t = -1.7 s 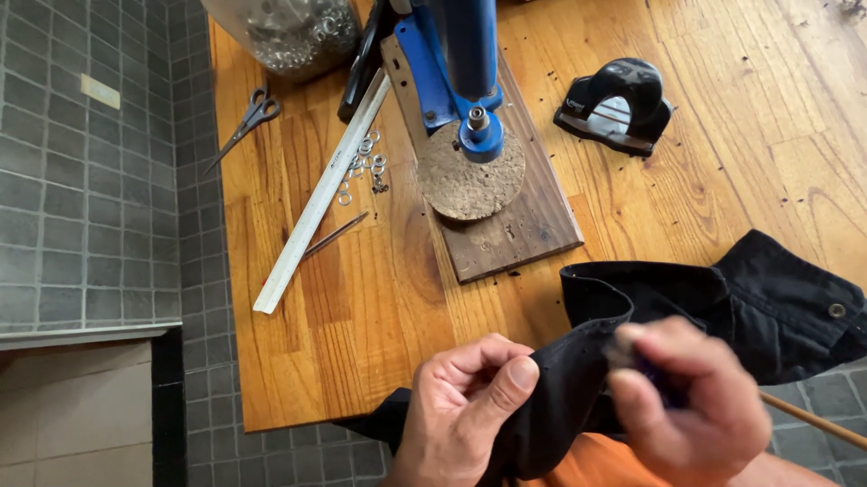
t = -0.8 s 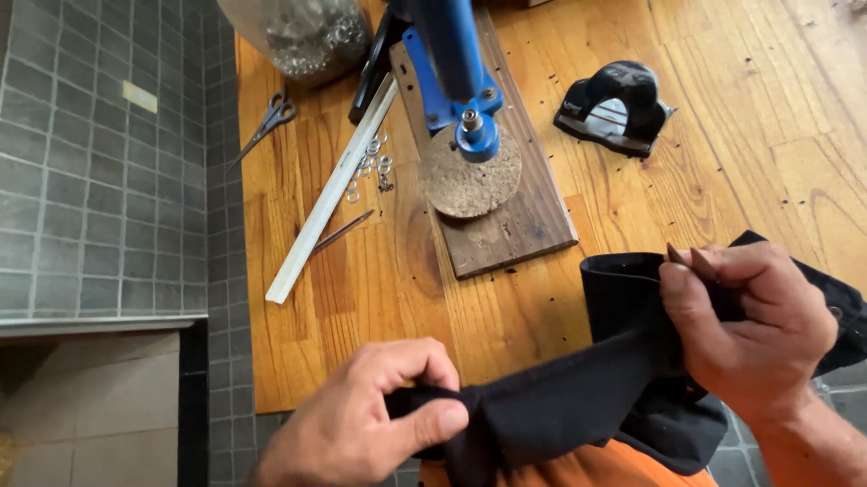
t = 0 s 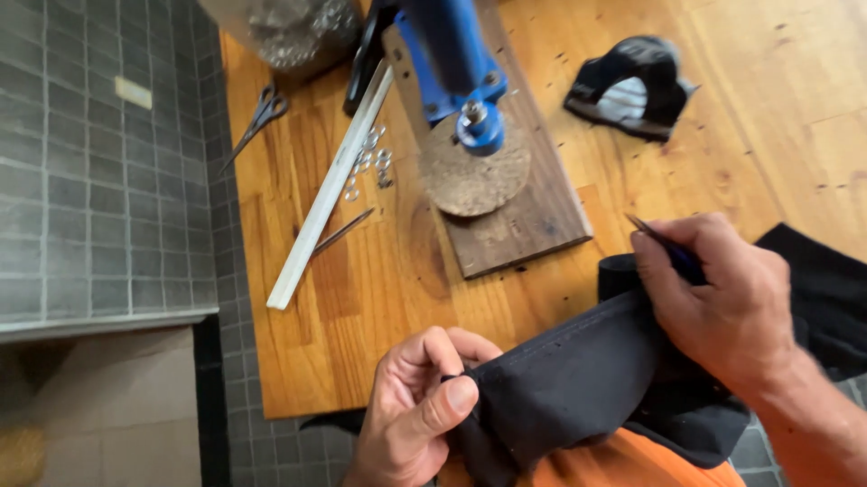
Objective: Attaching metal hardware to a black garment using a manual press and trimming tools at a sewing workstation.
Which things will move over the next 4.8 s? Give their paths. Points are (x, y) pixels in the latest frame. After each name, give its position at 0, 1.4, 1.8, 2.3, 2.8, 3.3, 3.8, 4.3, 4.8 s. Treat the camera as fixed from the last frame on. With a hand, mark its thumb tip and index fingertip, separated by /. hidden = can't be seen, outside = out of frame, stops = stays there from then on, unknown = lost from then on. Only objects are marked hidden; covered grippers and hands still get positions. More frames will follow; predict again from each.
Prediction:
black garment: (623, 372) (725, 339) (716, 337) stops
blue-handled thread snips: (673, 250) (664, 427) (658, 426) (648, 426) (648, 417) (639, 414) (631, 401) (633, 402) (644, 412)
left hand: (466, 390)/(450, 394) (575, 370)/(542, 389) (569, 376)/(537, 395) (571, 377)/(539, 396) (568, 372)/(533, 395) (559, 365)/(531, 383) stops
right hand: (642, 242)/(662, 232) (631, 411)/(644, 380) (621, 411)/(640, 381) (615, 407)/(629, 384) (612, 396)/(629, 388) (608, 389)/(631, 378) (601, 388)/(632, 378) (606, 391)/(631, 388) (609, 394)/(632, 375)

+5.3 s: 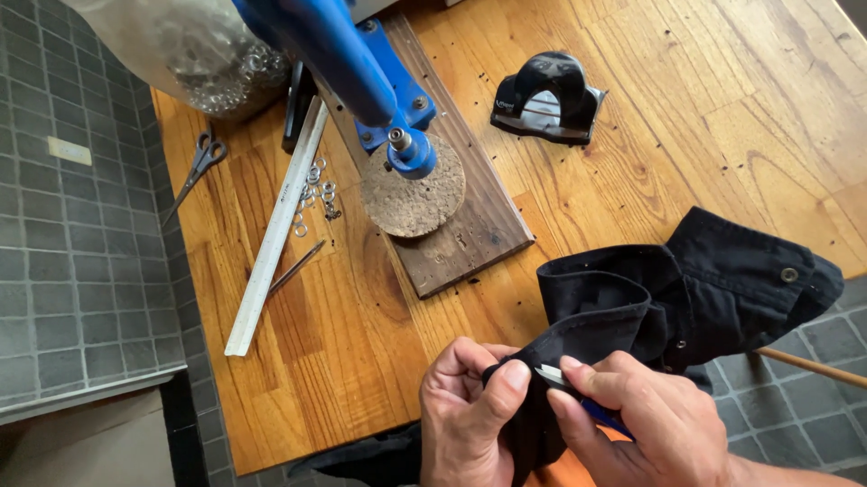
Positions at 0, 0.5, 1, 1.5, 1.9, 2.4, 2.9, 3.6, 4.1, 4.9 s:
black garment: (643, 321) (644, 320) (640, 320) (640, 320) (640, 320) (641, 320) (638, 316) (581, 358) (489, 392) (408, 379)
blue-handled thread snips: (592, 405) (596, 404) (591, 396) (600, 388) (591, 395) (584, 392) (623, 385) (729, 127) (751, 132) (751, 132)
left hand: (517, 369)/(499, 387) (513, 368)/(495, 385) (516, 365)/(499, 384) (518, 365)/(498, 380) (519, 366)/(500, 384) (519, 365)/(500, 383) (515, 365)/(494, 379) (412, 397)/(371, 406) (204, 462)/(188, 474) (192, 378)/(182, 353)
right hand: (556, 388)/(577, 366) (559, 388)/(582, 369) (554, 388)/(577, 362) (559, 379)/(592, 356) (553, 388)/(581, 362) (548, 385)/(572, 364) (592, 379)/(598, 346) (711, 143)/(714, 104) (605, 282)/(618, 284) (535, 277)/(547, 283)

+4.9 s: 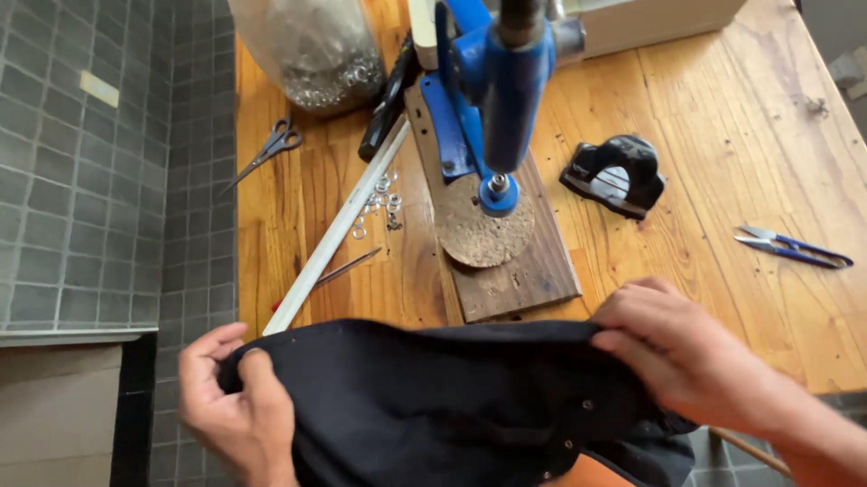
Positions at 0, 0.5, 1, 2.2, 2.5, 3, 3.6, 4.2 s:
black garment: (461, 403) (461, 384) (493, 361) (507, 350) (550, 343) (522, 329) (507, 311) (497, 308)
small silver eyelet: hidden hidden (385, 229) (493, 184) stops
left hand: (244, 359)/(240, 332) (341, 248)/(335, 241) (391, 237)/(387, 225) (498, 185)/(489, 168) (537, 319)/(532, 263) (510, 268)/(514, 253) (483, 228)/(488, 235) (488, 207)/(484, 209)
right hand: (597, 335)/(602, 341) (547, 302)/(563, 297) (550, 289)/(566, 288) (563, 278)/(564, 274) (591, 287)/(576, 262) (591, 242)/(600, 235) (571, 249)/(541, 239) (525, 203)/(528, 210)

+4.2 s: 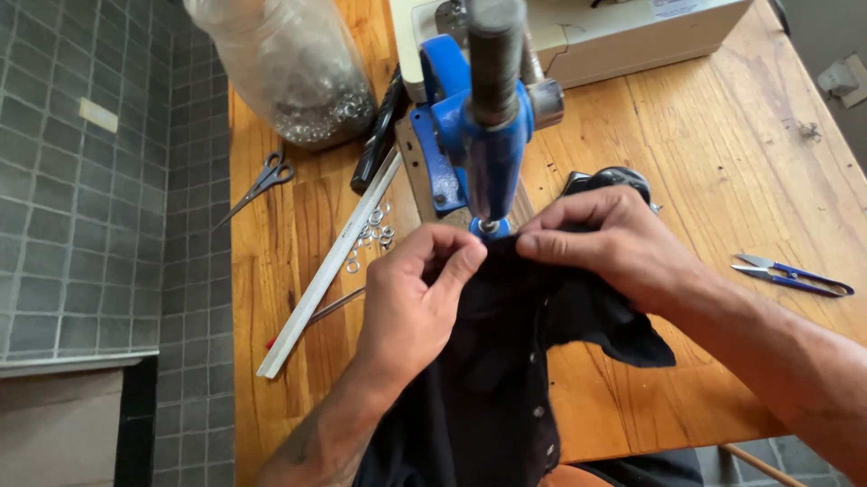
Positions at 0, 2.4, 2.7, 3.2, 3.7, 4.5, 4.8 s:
black garment: (494, 352) (476, 366) (481, 367) (483, 366) (475, 371) (482, 415) (513, 413)
metal lever of the blue hand press: (528, 57) hidden hidden (606, 380) (550, 156) (520, 34) (520, 34)
left hand: (483, 249)/(480, 250) (492, 231)/(479, 198) (483, 246)/(474, 196) (485, 245)/(476, 199) (485, 243)/(472, 223) (478, 299)/(489, 261) (481, 350)/(496, 310)

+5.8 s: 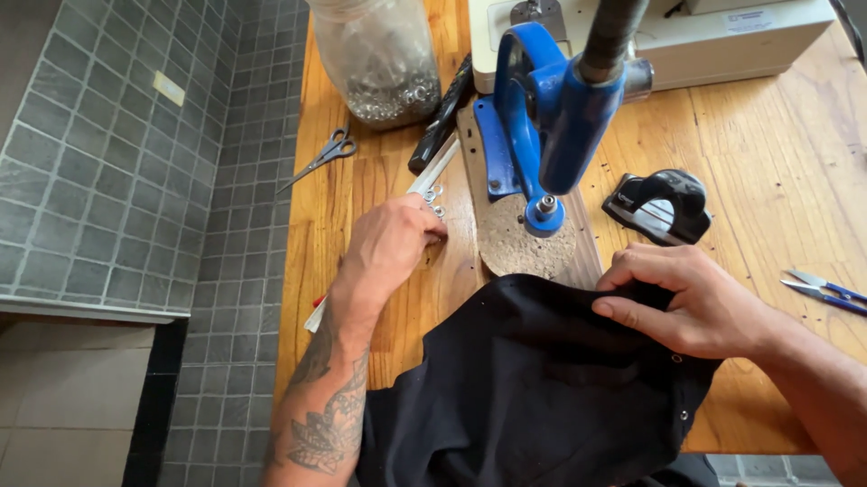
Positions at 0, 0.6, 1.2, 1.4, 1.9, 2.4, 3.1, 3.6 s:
black garment: (542, 386) (559, 383) (559, 377) (560, 377) (556, 376) (543, 364) (540, 335) (538, 335)
small silver eyelet: (442, 235) (546, 201) (554, 202) stops
left hand: (439, 235)/(445, 231) (541, 190)/(538, 188) (548, 196)/(548, 197) (550, 198)/(549, 193) (539, 201)/(534, 193) (537, 251)/(537, 256) (529, 200)/(535, 213) (531, 207)/(532, 218)
right hand: (600, 309)/(601, 303) (602, 301)/(604, 295) (603, 298)/(607, 293) (603, 298)/(607, 294) (610, 287)/(608, 286) (592, 253)/(586, 243) (552, 201)/(559, 209) (550, 209)/(549, 211)

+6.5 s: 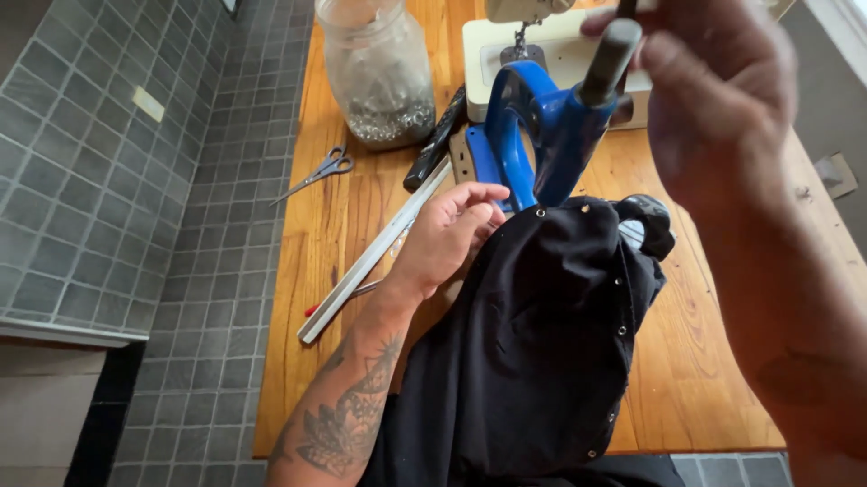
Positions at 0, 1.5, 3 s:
metal lever of the blue hand press: (626, 14) (582, 15) (582, 15)
small silver eyelet: (540, 211) (565, 275) (545, 252)
small silver eyelet: hidden (509, 203) (538, 216)
left hand: (487, 207)/(507, 198) (506, 203)/(506, 201) (514, 260)/(524, 249)
right hand: (644, 52)/(639, 4) (584, 285)/(580, 275) (574, 241)/(563, 226)

